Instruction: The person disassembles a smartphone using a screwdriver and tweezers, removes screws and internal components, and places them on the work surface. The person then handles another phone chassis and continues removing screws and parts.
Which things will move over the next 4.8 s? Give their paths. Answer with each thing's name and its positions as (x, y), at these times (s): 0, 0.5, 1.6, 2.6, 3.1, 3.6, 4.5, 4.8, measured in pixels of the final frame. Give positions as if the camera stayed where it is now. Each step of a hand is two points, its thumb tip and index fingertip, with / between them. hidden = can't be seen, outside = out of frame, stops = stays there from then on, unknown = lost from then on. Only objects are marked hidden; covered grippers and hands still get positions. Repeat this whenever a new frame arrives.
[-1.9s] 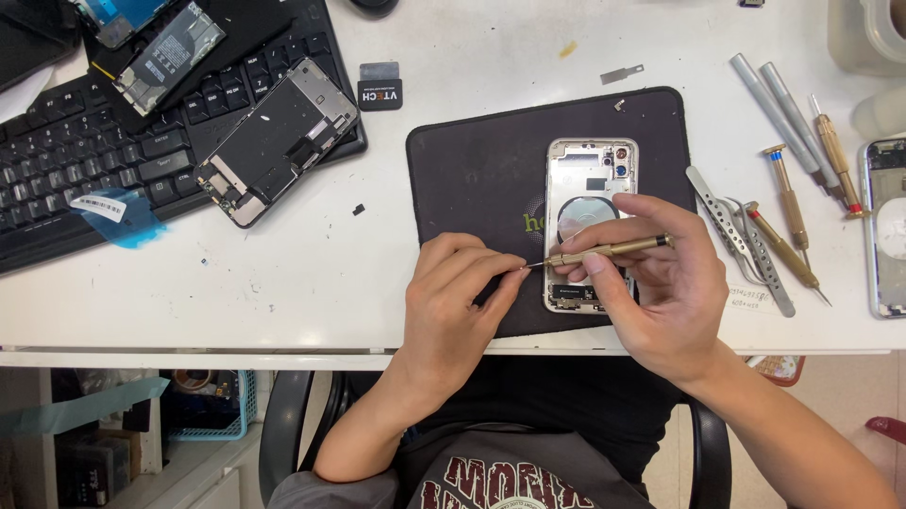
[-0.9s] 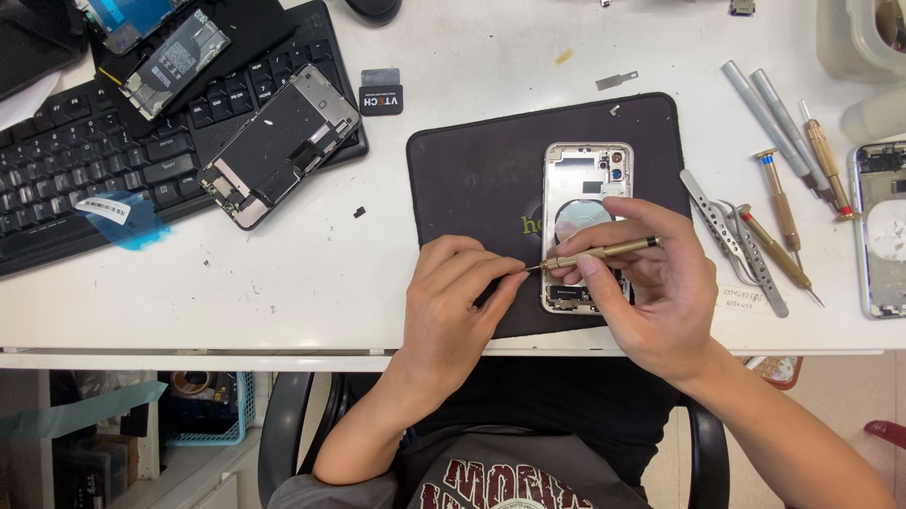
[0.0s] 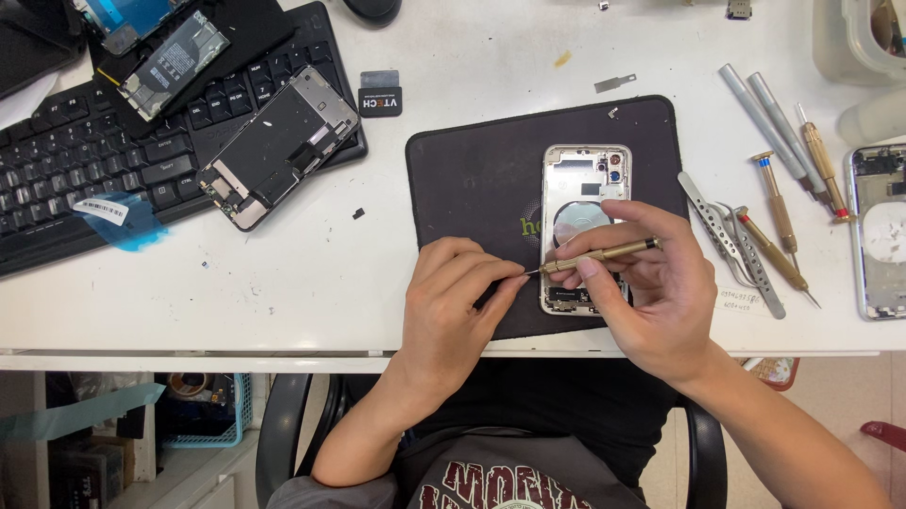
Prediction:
gold precision screwdriver with black cap: (597, 256) (662, 278) (613, 313) (597, 316) (599, 314) (603, 312) (646, 103) (641, 102)
open white phone chassis with charging coil: (586, 230) (586, 230) (581, 229) (581, 231) (581, 230) (590, 232) (535, 229) (535, 227)
left hand: (523, 279)/(517, 270) (533, 294)/(524, 265) (550, 322)/(543, 286) (549, 323)/(542, 287) (547, 322)/(542, 284) (552, 320)/(549, 285) (509, 322)/(499, 279) (512, 316)/(498, 277)
right hand: (585, 264)/(605, 202) (660, 281)/(727, 224) (605, 320)/(626, 296) (582, 339)/(600, 310) (588, 328)/(609, 300) (593, 327)/(601, 309) (606, 108)/(619, 101) (607, 103)/(620, 98)

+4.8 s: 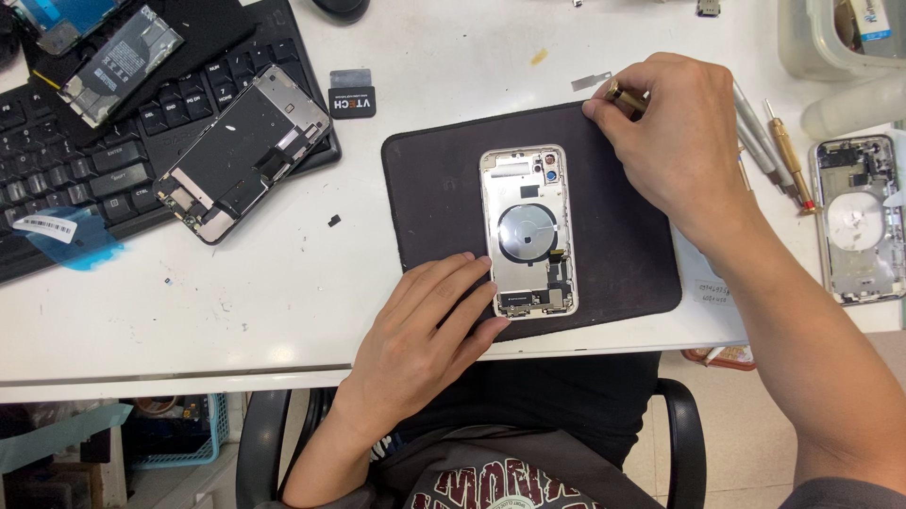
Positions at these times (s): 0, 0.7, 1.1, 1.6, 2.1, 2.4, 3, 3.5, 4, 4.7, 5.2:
gold precision screwdriver with black cap: (627, 102) (561, 277) (555, 271) (562, 274) (571, 281) (747, 236) (699, 63) (683, 63) (601, 246) (589, 252) (588, 256)
left hand: (506, 323)/(491, 284) (504, 321)/(492, 285) (505, 327)/(499, 297) (505, 324)/(497, 297) (506, 327)/(498, 297) (497, 328)/(521, 300) (509, 331)/(523, 294) (514, 331)/(516, 293) (524, 302)/(507, 277) (513, 298)/(505, 287) (513, 300)/(506, 290)
right hand: (594, 103)/(606, 98) (543, 296)/(541, 284) (525, 294)/(538, 285) (530, 294)/(527, 281) (542, 291)/(537, 280) (728, 222)/(678, 222) (656, 79)/(728, 14) (644, 77)/outside (578, 262)/(628, 171) (566, 269)/(604, 180) (563, 273)/(598, 189)

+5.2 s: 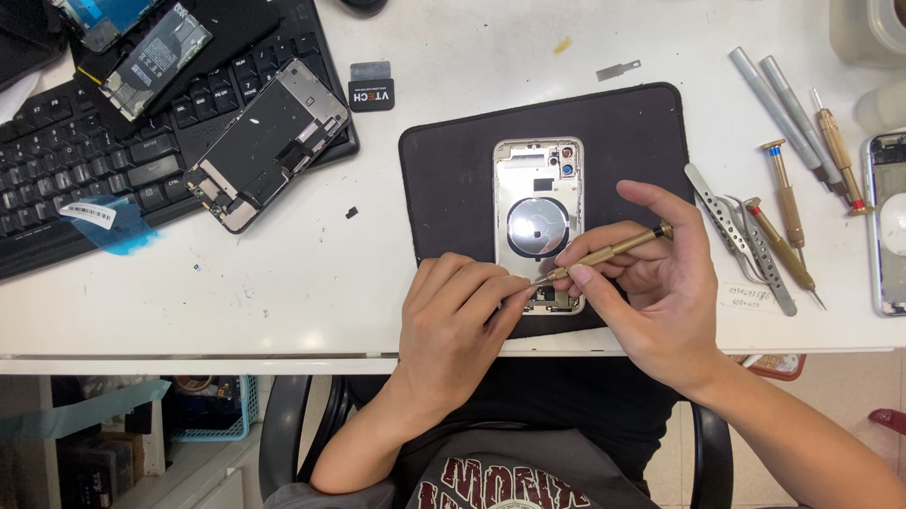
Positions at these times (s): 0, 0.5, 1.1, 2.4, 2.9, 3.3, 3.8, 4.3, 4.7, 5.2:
gold precision screwdriver with black cap: (607, 254) (612, 310) (589, 298) (558, 291) (550, 289) (555, 294) (551, 289) (551, 296) (552, 297) hidden
left hand: (528, 297)/(521, 286) (541, 323)/(525, 288) (539, 328)/(529, 286) (518, 327)/(534, 294) (519, 329)/(539, 293) (519, 331)/(537, 300) (519, 328)/(543, 296) (521, 331)/(529, 307) (521, 327)/(533, 302) (525, 324)/(530, 304)
right hand: (581, 271)/(621, 185) (585, 321)/(623, 275) (568, 310)/(598, 263) (549, 301)/(556, 266) (546, 301)/(544, 270) (543, 308)/(541, 287) (554, 306)/(552, 287) (552, 311)/(541, 294) (550, 316)/(545, 297) (544, 311)/(536, 291)

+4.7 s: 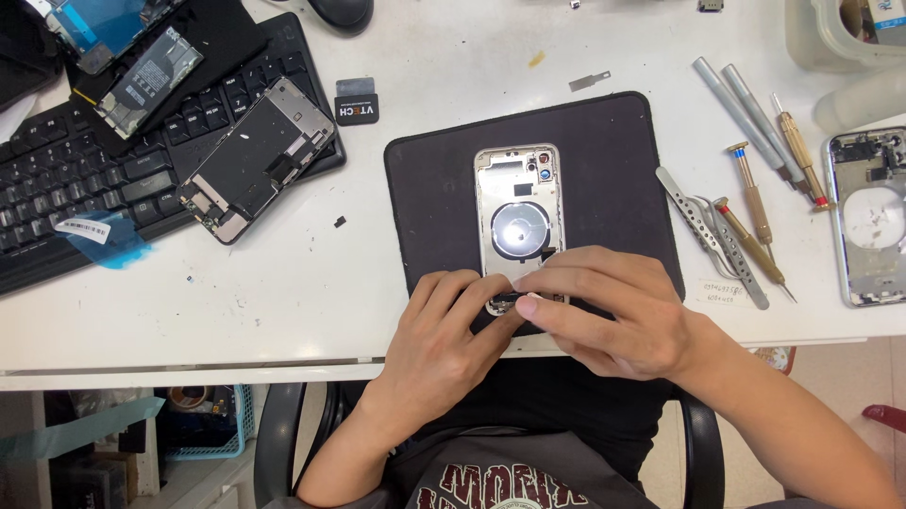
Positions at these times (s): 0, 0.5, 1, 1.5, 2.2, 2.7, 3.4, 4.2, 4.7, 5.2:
gold precision screwdriver with black cap: (532, 298) hidden hidden hidden hidden (779, 177) (715, 112) (603, 259) (584, 262) (581, 262)
left hand: (509, 331)/(519, 306) (512, 328)/(516, 308) (510, 329)/(521, 305) (507, 328)/(520, 304) (510, 329)/(512, 315) (514, 325)/(518, 291) (521, 324)/(521, 290) (521, 315)/(507, 285) (518, 301)/(506, 295) (515, 300)/(504, 295)
right hand: (532, 317)/(523, 297) (527, 313)/(514, 291) (523, 318)/(514, 295) (532, 319)/(520, 302) (525, 320)/(518, 301) (742, 175)/(843, 119) (696, 104)/(763, 56) (601, 247)/(641, 187) (577, 260)/(614, 195) (573, 262)/(605, 201)

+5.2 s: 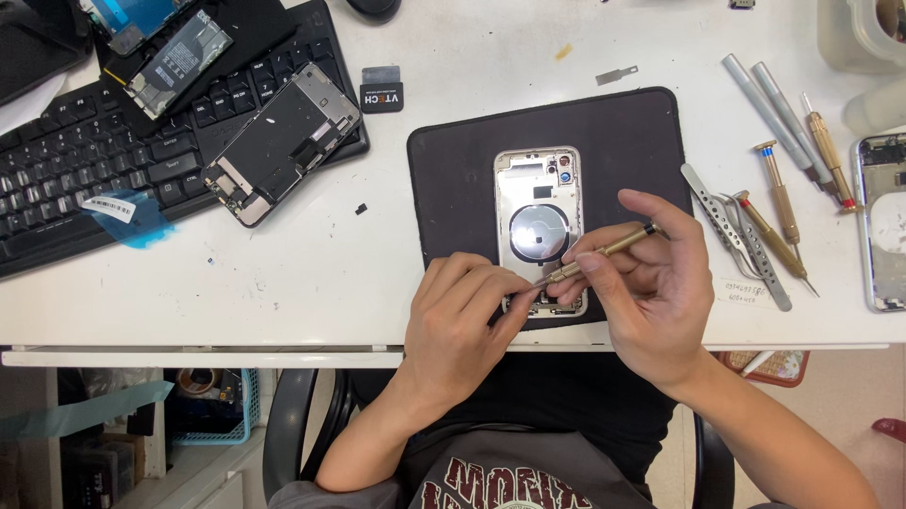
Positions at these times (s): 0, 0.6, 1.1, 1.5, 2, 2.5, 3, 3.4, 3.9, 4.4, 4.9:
gold precision screwdriver with black cap: (597, 256) (597, 259) (599, 262) (598, 262) (600, 262) (598, 262) (596, 261) (595, 261) (633, 289) (591, 305) (563, 304)
left hand: (530, 294)/(520, 288) (527, 294)/(517, 290) (523, 294)/(515, 293) (529, 295)/(515, 293) (528, 296)/(517, 292) (524, 294)/(513, 291) (525, 297)/(518, 289) (525, 297)/(518, 289) (549, 326)/(527, 288) stops
right hand: (589, 256)/(622, 195) (590, 260)/(625, 199) (591, 264)/(627, 204) (589, 264)/(626, 203) (590, 263)/(623, 204) (587, 265)/(621, 206) (589, 260)/(621, 199) (588, 261)/(619, 201) (608, 295)/(653, 242) (574, 317)/(597, 271) (563, 313)/(573, 286)

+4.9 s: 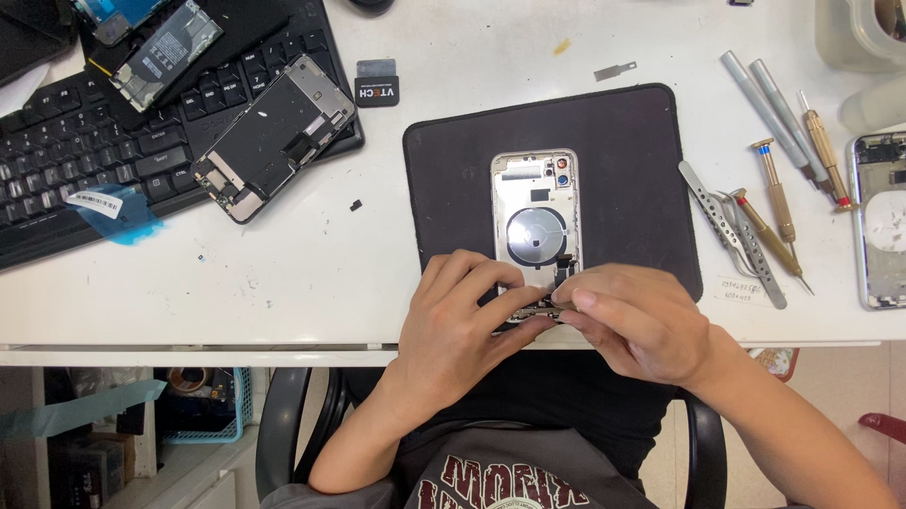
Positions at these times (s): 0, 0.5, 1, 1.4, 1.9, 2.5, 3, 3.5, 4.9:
gold precision screwdriver with black cap: (566, 303) (562, 303) hidden hidden hidden hidden (576, 296) (651, 197) (708, 173)
open white phone chassis with charging coil: (537, 236) (538, 236) (535, 235) (536, 233) (536, 234) (534, 231) (543, 220) (525, 216) (525, 216)
left hand: (549, 328)/(538, 294) (548, 327)/(539, 295) (550, 327)/(535, 290) (548, 328)/(536, 292) (548, 328)/(539, 297) (545, 325)/(533, 287) (549, 335)/(532, 295) (387, 303)/(366, 272) (404, 249)/(440, 246)
right hand: (566, 311)/(578, 286) (554, 314)/(556, 286) (559, 317)/(562, 290) (545, 320)/(553, 299) (558, 317)/(560, 299) (545, 314)/(557, 297) (561, 287)/(572, 268) (643, 209)/(668, 154) (740, 178)/(744, 166)

